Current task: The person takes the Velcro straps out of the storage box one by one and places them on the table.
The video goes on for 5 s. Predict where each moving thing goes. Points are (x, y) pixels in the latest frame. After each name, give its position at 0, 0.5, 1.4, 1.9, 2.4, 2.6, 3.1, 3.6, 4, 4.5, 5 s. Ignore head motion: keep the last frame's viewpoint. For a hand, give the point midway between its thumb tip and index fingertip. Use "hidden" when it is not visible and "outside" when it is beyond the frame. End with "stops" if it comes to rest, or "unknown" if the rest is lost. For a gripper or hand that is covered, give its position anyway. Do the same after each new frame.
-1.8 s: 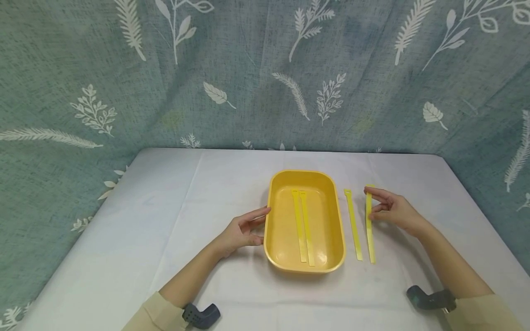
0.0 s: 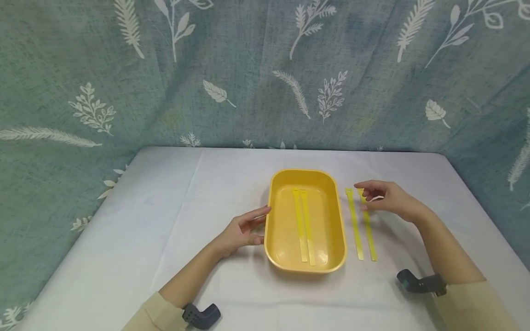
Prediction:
yellow Velcro strap: (300, 224) (300, 224) (300, 224) (300, 224) (299, 224) (293, 225) (291, 224) (286, 226) (284, 223) (277, 221) (276, 218)
yellow Velcro strap: (308, 227) (308, 227) (308, 227) (308, 227) (305, 227) (299, 227) stops
right hand: (347, 197) (339, 188) (298, 187) (287, 198) (287, 202) (283, 202) (278, 198) (273, 201) (273, 201) (272, 197) (272, 196)

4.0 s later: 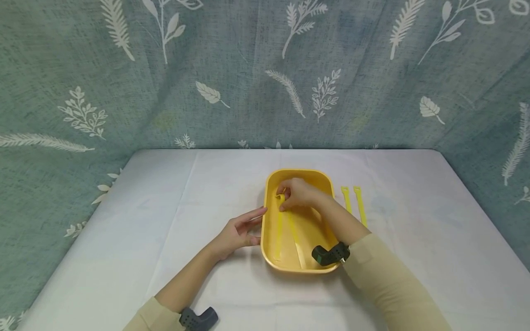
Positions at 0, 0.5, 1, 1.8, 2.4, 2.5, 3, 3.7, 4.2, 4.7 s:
yellow Velcro strap: (280, 223) (273, 222) (272, 219) (274, 214) (272, 214) (272, 212) (273, 204) (282, 199) (282, 189) (292, 182)
yellow Velcro strap: (294, 232) (295, 230) (293, 228) (288, 220) (288, 225) stops
right hand: (269, 202) (267, 198) (268, 196) (269, 195) (266, 192) (266, 190) (264, 177) (268, 169) (270, 163) (276, 157)

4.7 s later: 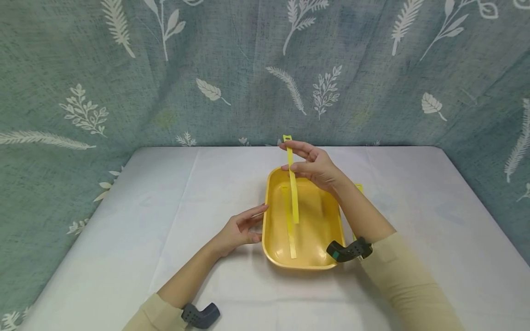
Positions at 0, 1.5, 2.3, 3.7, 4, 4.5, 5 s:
yellow Velcro strap: (292, 179) (357, 182) (385, 204) (379, 219) stops
right hand: (277, 155) (344, 162) (371, 184) (364, 201) (362, 202) stops

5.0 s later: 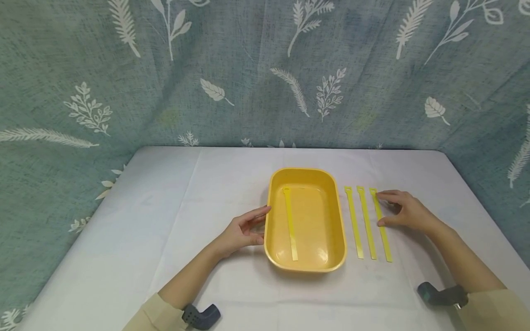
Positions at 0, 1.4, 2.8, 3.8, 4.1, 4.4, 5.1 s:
yellow Velcro strap: (382, 225) (376, 217) stops
right hand: (365, 209) (351, 184) (314, 158) (277, 174) (273, 185) (276, 194) (275, 200)

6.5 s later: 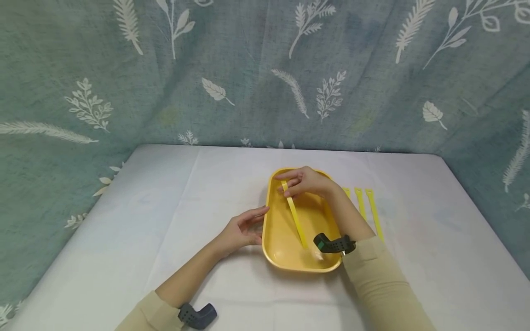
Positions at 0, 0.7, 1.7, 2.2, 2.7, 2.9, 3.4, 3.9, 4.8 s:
yellow Velcro strap: (294, 213) (292, 204) (300, 190) (314, 184) (333, 175) (343, 175) (368, 181) (395, 197) (402, 224)
right hand: (270, 186) (269, 180) (281, 164) (294, 156) (317, 153) (327, 153) (350, 158) (378, 175) (383, 202)

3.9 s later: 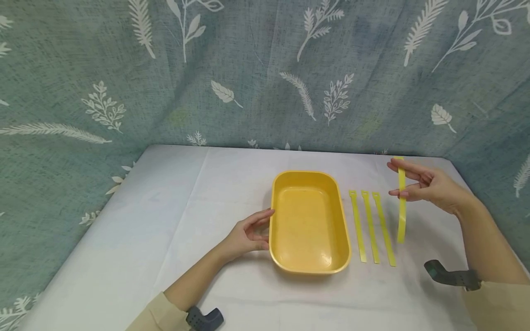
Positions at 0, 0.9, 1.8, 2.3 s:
yellow Velcro strap: (402, 200) (409, 227) (398, 230) (398, 229)
right hand: (385, 177) (390, 205) (378, 208) (379, 209)

